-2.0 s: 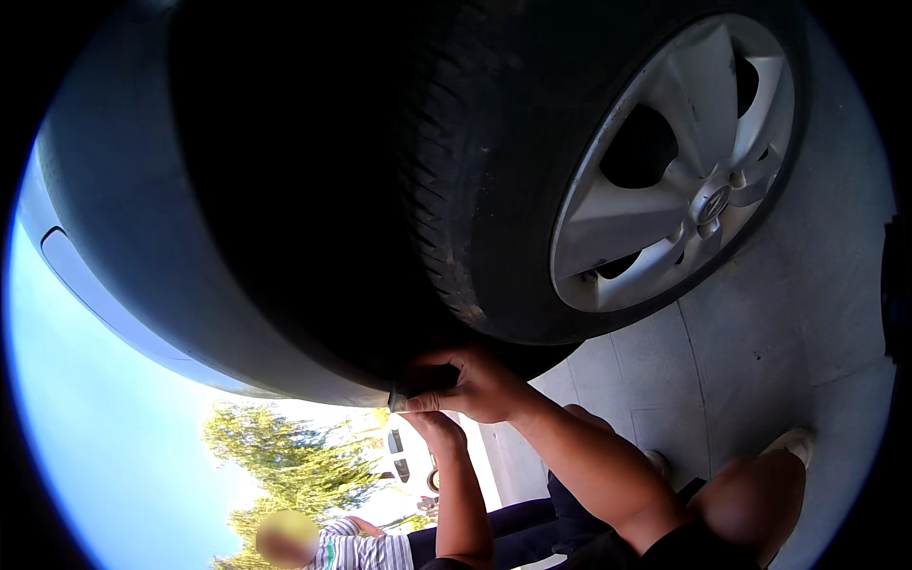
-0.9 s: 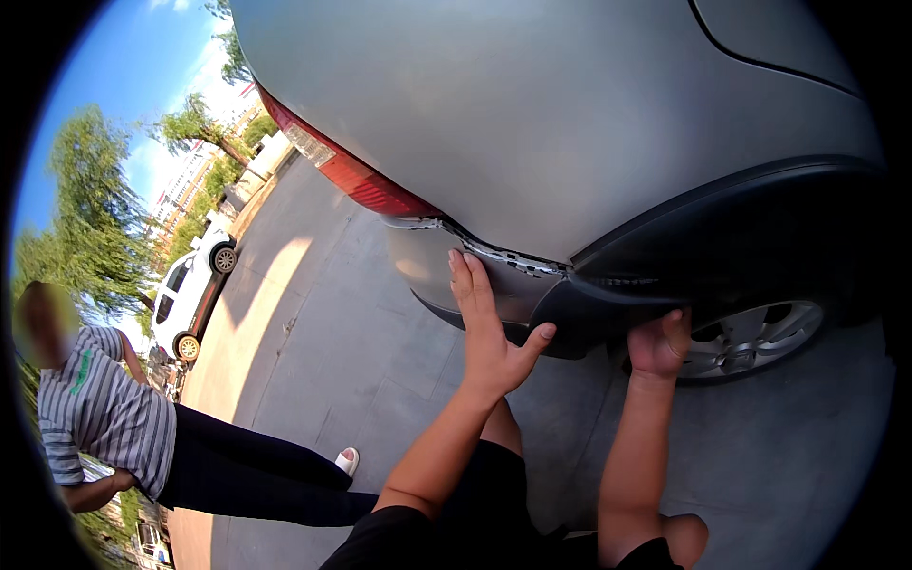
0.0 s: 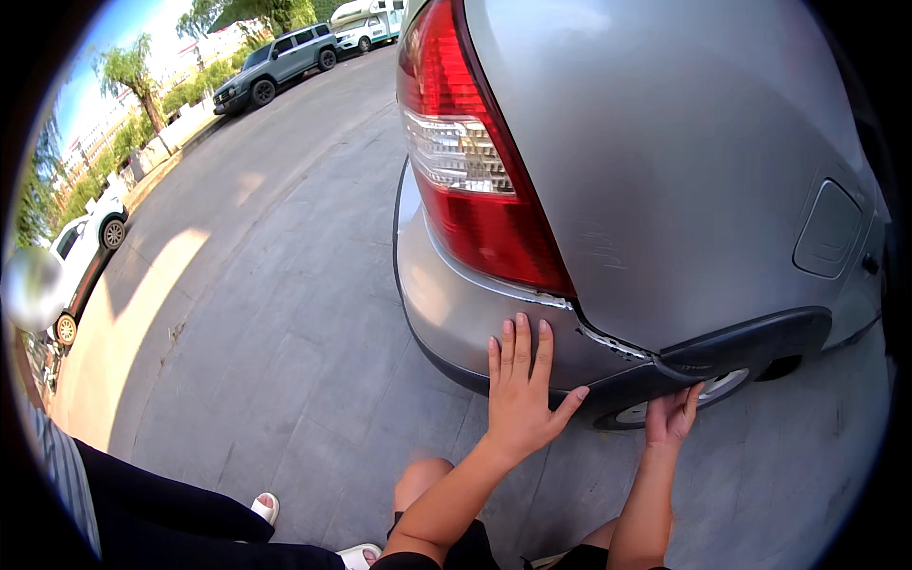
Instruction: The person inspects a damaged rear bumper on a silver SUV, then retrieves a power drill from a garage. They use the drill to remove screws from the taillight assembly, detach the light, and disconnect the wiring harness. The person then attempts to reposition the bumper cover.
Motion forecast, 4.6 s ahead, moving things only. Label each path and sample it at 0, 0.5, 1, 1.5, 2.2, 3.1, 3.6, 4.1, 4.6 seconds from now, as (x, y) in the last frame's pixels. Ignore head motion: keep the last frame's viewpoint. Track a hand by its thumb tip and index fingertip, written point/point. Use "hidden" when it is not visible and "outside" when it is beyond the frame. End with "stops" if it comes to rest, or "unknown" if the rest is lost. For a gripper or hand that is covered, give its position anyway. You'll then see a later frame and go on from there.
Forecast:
silver SUV tailgate: hidden (511, 52) (511, 52) (511, 52) (530, 93) (576, 106) (583, 91) (579, 102) (560, 85)
left hand: (582, 388)/(541, 326) (497, 495)/(486, 439) (205, 279)/(266, 273) (337, 113)/(346, 124) (451, 93)/(459, 126) (469, 113)/(479, 128) (472, 93)/(484, 117) (476, 102)/(491, 119) (435, 162)/(430, 184)
right hand: (703, 388)/(692, 369) (500, 458)/(460, 471) (299, 305)/(329, 289) (363, 159)/(370, 169) (374, 179)/(374, 184) (302, 201)/(307, 203) (415, 196)/(421, 235) (528, 247)/(531, 269) (457, 228)/(459, 252)

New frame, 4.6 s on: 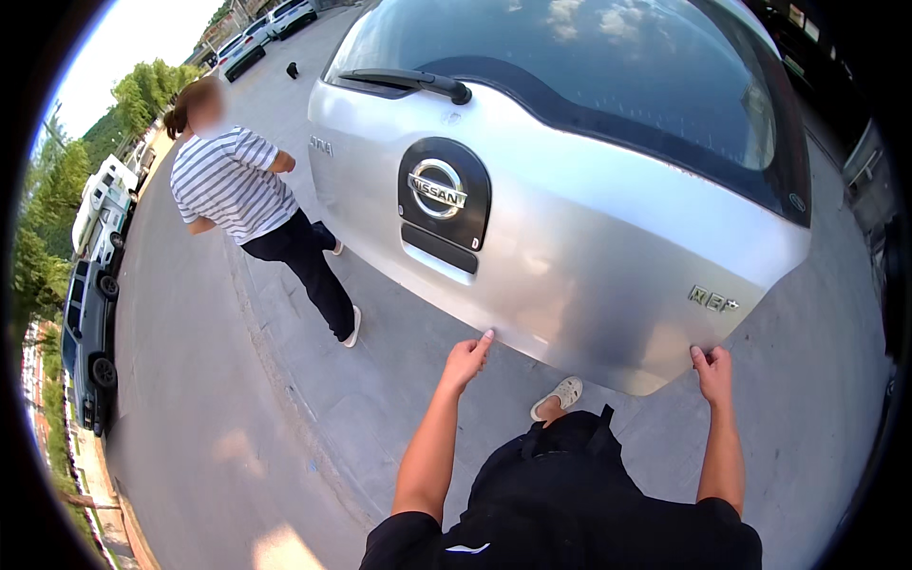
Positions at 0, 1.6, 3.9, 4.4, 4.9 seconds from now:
left hand: (480, 326)/(484, 353) outside unknown

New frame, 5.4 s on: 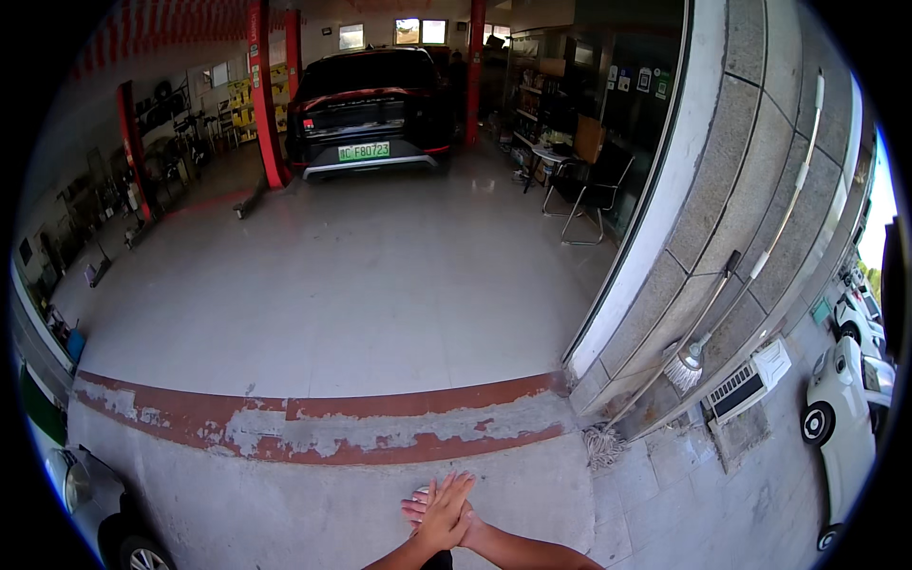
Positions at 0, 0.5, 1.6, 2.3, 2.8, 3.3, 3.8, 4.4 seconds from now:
left hand: (477, 512)/(475, 482) (470, 308)/(475, 291) (460, 138)/(473, 145) (460, 139)/(464, 143) (480, 130)/(483, 133) (496, 141)/(500, 143) stops
right hand: (429, 502)/(417, 498) (472, 315)/(443, 301) (492, 164)/(504, 159) (520, 138)/(530, 137) (530, 145)/(540, 146) (540, 152)/(542, 152) (549, 157)/(553, 158) (552, 156)/(556, 156)

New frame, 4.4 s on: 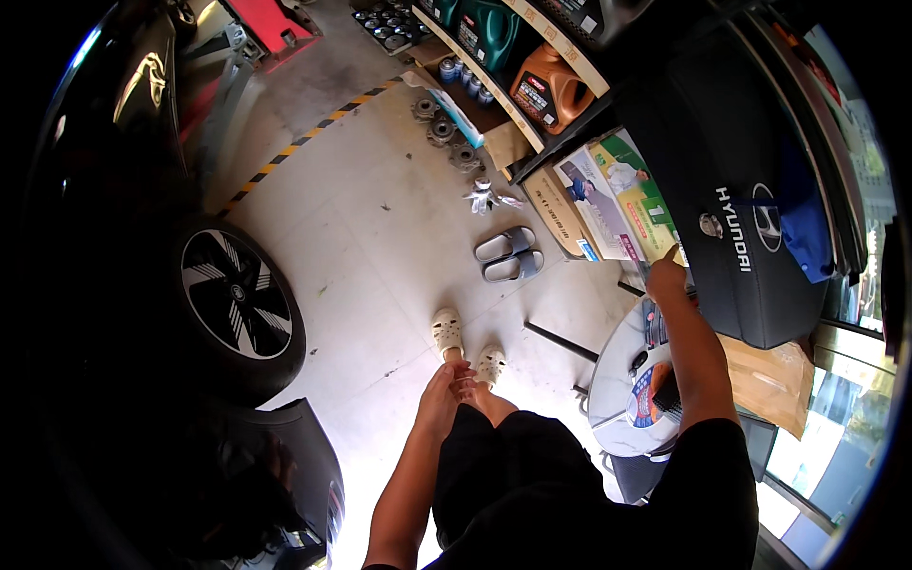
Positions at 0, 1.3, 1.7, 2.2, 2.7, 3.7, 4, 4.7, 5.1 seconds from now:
left hand: (448, 366)/(468, 363) (470, 443)/(487, 434) (472, 513)/(472, 508) outside (496, 546)/(477, 534) (479, 439)/(477, 434) (481, 437)/(480, 432) (488, 445)/(489, 444) (481, 464)/(484, 459)
right hand: (659, 279)/(667, 262) (634, 277)/(646, 261) (485, 461)/(478, 454) (464, 568)/(445, 567) (494, 529)/(488, 529) (552, 311)/(564, 293) (551, 314)/(565, 297) (552, 313)/(573, 299) (551, 318)/(572, 308)

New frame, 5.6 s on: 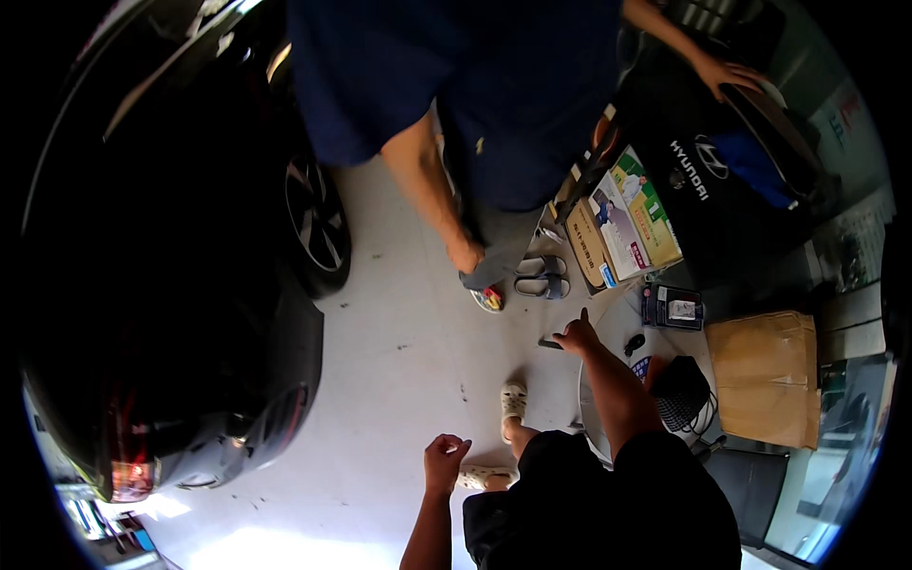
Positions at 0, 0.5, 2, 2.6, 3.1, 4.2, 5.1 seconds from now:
left hand: (467, 442)/(460, 444) (441, 430)/(442, 420) (442, 442)/(433, 433) outside/(436, 569) outside outside/(182, 567) (171, 560)/(171, 555)
right hand: (552, 334)/(570, 340) (552, 319)/(568, 324) (444, 452)/(440, 425) outside outside outside (152, 532)/(152, 533)

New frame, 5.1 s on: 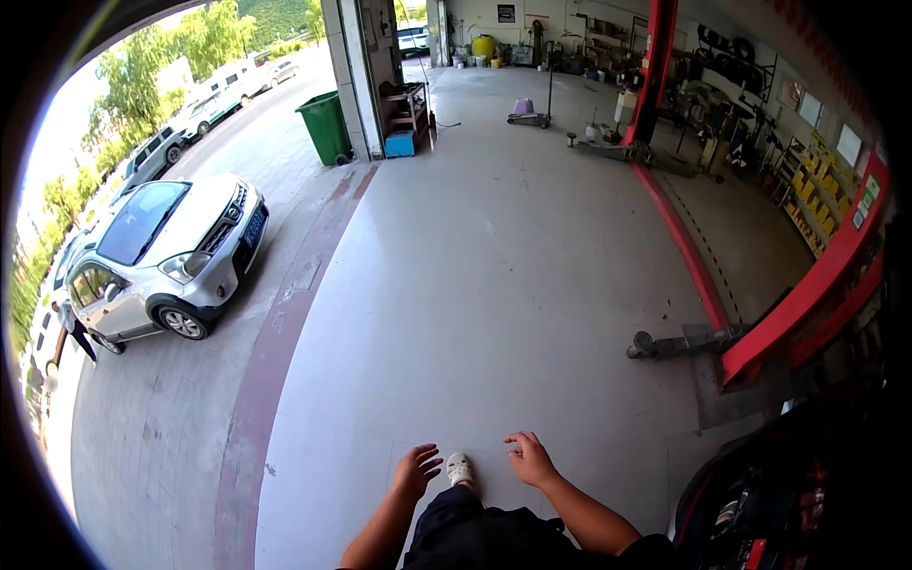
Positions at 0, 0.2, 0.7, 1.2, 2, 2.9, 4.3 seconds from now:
left hand: (421, 447)/(433, 444) (434, 370)/(445, 371) (446, 260)/(452, 267) (445, 192)/(450, 196) (432, 121)/(434, 124) (408, 100)/(405, 105) (419, 74)/(420, 74)
right hand: (513, 452)/(506, 442) (531, 394)/(527, 396) (528, 269)/(524, 279) (533, 228)/(539, 230) (482, 116)/(482, 119) (465, 97)/(466, 99) (420, 71)/(417, 73)

